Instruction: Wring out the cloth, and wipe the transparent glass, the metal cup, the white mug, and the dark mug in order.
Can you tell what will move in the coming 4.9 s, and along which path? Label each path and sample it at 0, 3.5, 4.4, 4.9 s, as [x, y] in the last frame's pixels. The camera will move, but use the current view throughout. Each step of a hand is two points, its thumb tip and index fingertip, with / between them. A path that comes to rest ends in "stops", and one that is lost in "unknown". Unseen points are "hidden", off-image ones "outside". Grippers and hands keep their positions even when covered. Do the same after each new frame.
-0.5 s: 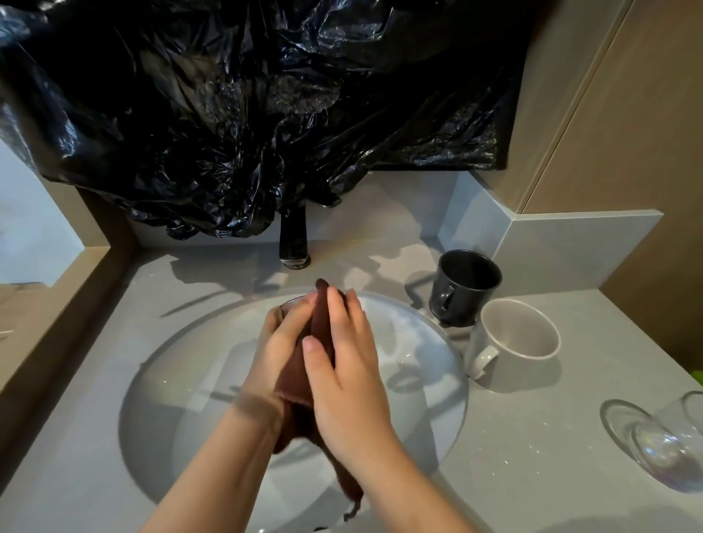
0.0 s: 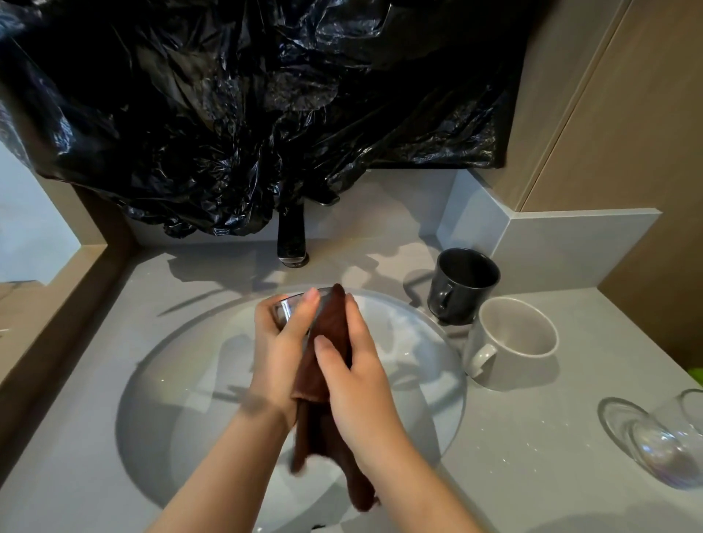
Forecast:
brown cloth: [322, 368] hidden hidden [356, 374]
smoky gray metallic glass cup: [294, 316] [316, 353] [337, 328] [331, 347]
left hand: [319, 293]/[309, 298] [359, 322]/[323, 263] [342, 292]/[324, 299] [351, 321]/[346, 302]

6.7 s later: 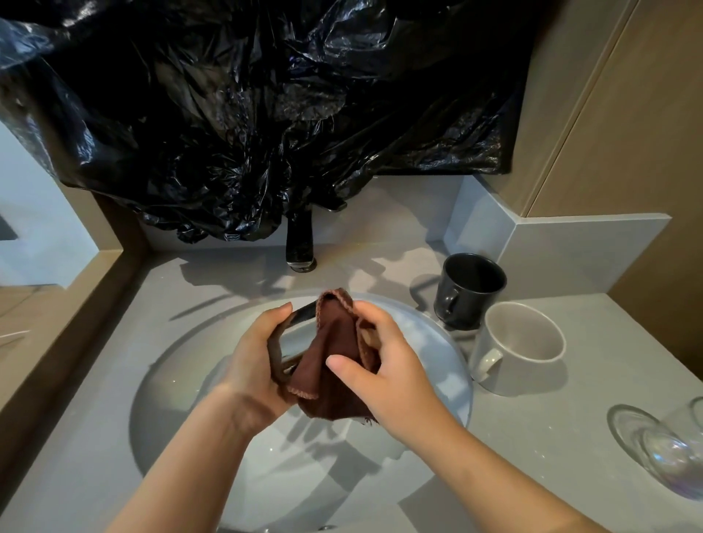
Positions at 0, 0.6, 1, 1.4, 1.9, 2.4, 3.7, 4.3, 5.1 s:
brown cloth: [327, 354] [343, 396] [343, 363] [351, 367] [352, 359] [359, 359] [345, 351] [350, 353] [358, 350]
smoky gray metallic glass cup: [299, 341] [334, 350] [326, 333] [323, 327] [328, 321] [332, 325] [328, 323] [340, 318] [321, 351]
left hand: [297, 303]/[322, 314] [328, 310]/[339, 336] [316, 293]/[345, 322] [333, 325]/[329, 308] [334, 316]/[333, 307] [340, 327]/[335, 312] [314, 293]/[353, 323] [323, 295]/[338, 319] [349, 389]/[341, 324]
right hand: [321, 359]/[329, 311] [314, 403]/[308, 361] [319, 363]/[320, 351] [337, 320]/[328, 323] [349, 316]/[337, 322] [351, 317]/[346, 320] [331, 330]/[344, 327] [349, 318]/[350, 325] [353, 312]/[352, 322]

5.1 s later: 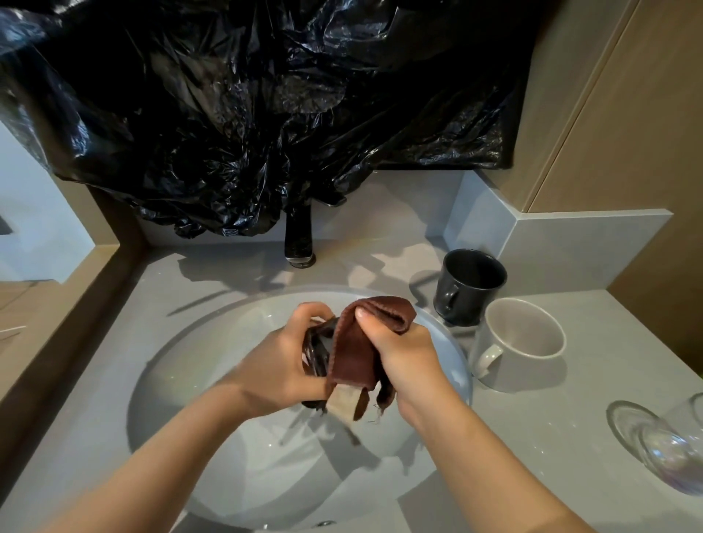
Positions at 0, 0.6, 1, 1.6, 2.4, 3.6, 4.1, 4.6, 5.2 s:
brown cloth: [358, 346] [397, 308] [342, 328] [368, 346] [355, 346] [627, 293] outside outside outside
smoky gray metallic glass cup: [321, 347] [326, 330] [318, 347] [326, 328] [320, 296] [513, 292] [662, 310] [635, 352] [621, 356]
left hand: [349, 386]/[341, 320] [353, 372]/[332, 317] [352, 384]/[329, 302] [358, 336]/[329, 298] [349, 311]/[316, 274] [557, 303]/[487, 241] outside/[635, 268] [690, 382]/[602, 318] [677, 375]/[601, 288]
right hand: [353, 308]/[352, 318] [411, 271]/[414, 286] [339, 331]/[334, 316] [383, 299]/[323, 320] [357, 305]/[359, 272] [642, 269]/[642, 245] outside outside outside

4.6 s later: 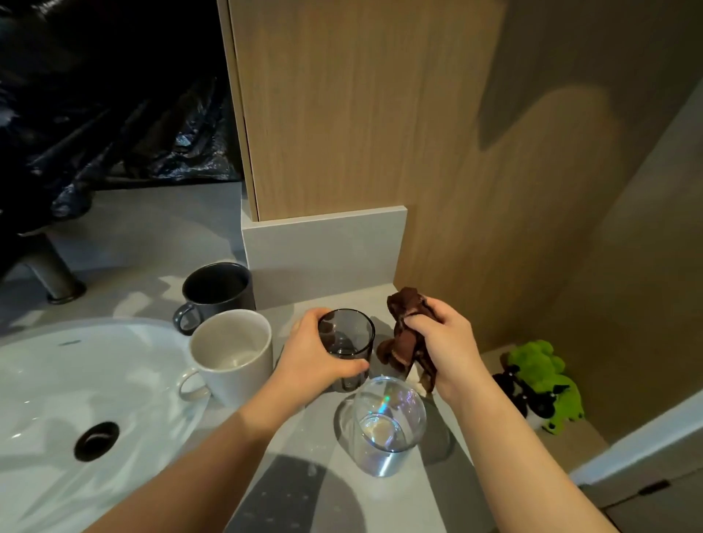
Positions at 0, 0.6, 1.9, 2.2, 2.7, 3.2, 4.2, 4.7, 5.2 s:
brown cloth: [406, 335] [393, 329] [189, 350] [91, 396] [78, 391] [62, 397] outside outside outside
white mug: [232, 357] [232, 357] [140, 355] [51, 405] outside outside hidden hidden hidden
left hand: [376, 368]/[338, 316] [365, 363]/[326, 287] [101, 338]/[90, 383] [30, 382]/[3, 427] outside outside outside outside outside
right hand: [405, 318]/[400, 298] [390, 310]/[380, 291] [182, 340]/[180, 307] [102, 346]/[79, 330] [110, 358]/[87, 350] [87, 363]/[66, 353] outside outside outside

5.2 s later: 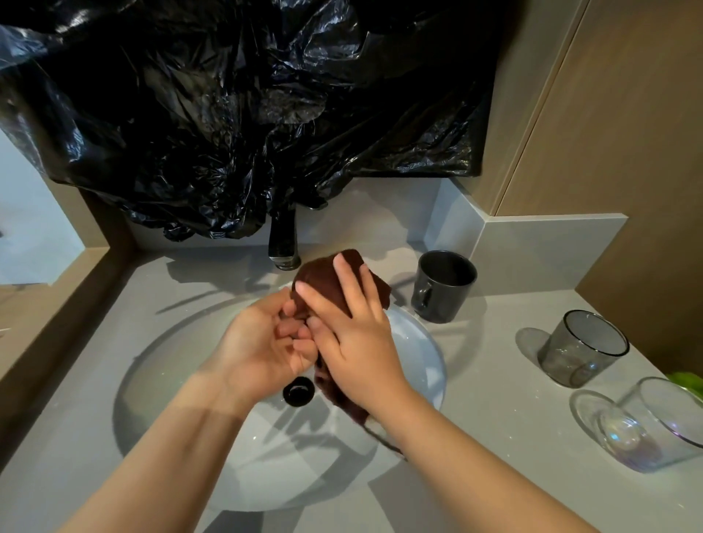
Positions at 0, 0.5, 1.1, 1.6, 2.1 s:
brown cloth: [330, 297] [327, 300] [326, 306] [357, 344] [343, 346]
white mug: hidden [299, 282] [297, 294] [336, 303] [325, 298]
left hand: [297, 287]/[290, 311] [287, 281]/[281, 311] [298, 288]/[288, 320] [306, 280]/[305, 296] [306, 293]/[309, 299]
right hand: [316, 314]/[294, 278] [312, 322]/[298, 290] [322, 294]/[311, 248] [376, 275]/[346, 303] [361, 282]/[365, 259]

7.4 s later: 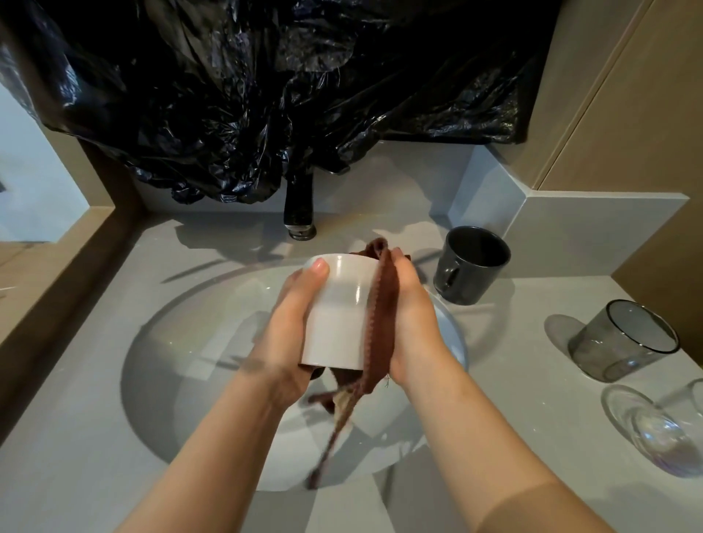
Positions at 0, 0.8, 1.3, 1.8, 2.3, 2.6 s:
brown cloth: hidden [367, 346] [380, 315] [378, 347] [374, 308] [378, 319]
white mug: [338, 311] [329, 304] [335, 300] [341, 306] [328, 304] [334, 296]
left hand: [324, 262]/[348, 272] [307, 238]/[365, 273] [325, 240]/[332, 255] [366, 329]/[344, 244] [338, 278]/[312, 232] [358, 294]/[322, 229]

